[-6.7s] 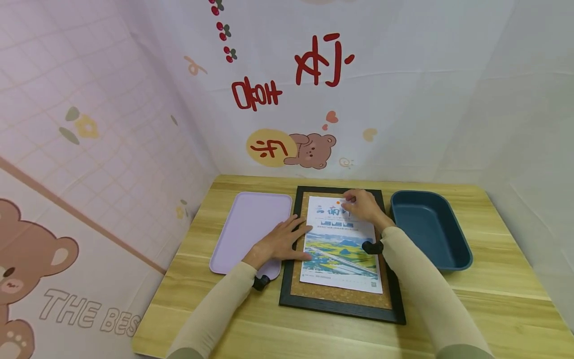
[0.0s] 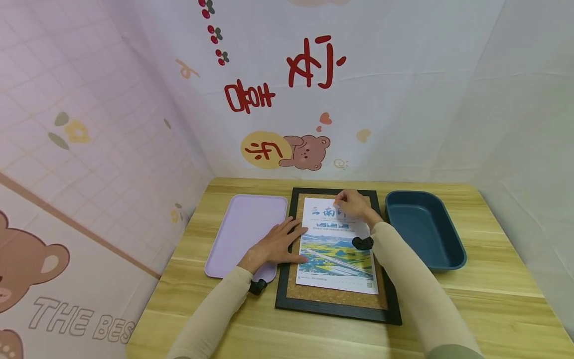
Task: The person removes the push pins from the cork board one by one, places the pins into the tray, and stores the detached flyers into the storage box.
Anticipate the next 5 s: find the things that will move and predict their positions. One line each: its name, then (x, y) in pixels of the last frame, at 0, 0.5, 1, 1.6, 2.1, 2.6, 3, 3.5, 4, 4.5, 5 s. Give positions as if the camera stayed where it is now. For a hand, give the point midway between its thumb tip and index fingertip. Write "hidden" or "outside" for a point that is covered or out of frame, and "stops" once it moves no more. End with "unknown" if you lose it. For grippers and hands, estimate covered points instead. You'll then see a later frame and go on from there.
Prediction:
orange push pin: (335, 202) (342, 202) (362, 205) (395, 208) (405, 209) (405, 210) (403, 210) stops
right hand: (337, 202) (343, 203) (363, 206) (397, 208) (407, 209) stops

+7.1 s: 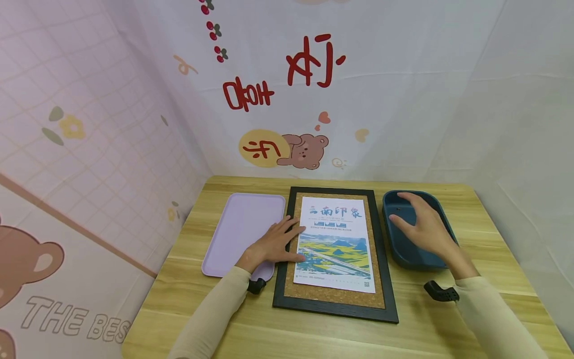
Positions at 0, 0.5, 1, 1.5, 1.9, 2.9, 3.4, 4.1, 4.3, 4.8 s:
right hand: (397, 207) (378, 214) (363, 222) (357, 228) (358, 231) (361, 233) (363, 232) (367, 226) (366, 227) (365, 231)

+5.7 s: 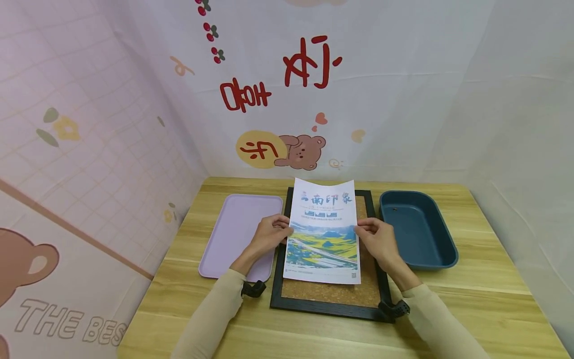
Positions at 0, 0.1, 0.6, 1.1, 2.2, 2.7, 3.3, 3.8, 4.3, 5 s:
landscape paper flyer: (323, 230) (320, 229) (308, 227) (295, 226) (274, 228) (261, 233) (252, 235) (247, 236) (243, 236) (242, 236)
left hand: (294, 227) (291, 227) (277, 225) (264, 225) (241, 225) (230, 229) (222, 228) (220, 229) (217, 230) (214, 230)
right hand: (357, 227) (355, 226) (345, 226) (332, 225) (309, 228) (294, 234) (283, 233) (278, 234) (274, 233) (271, 233)

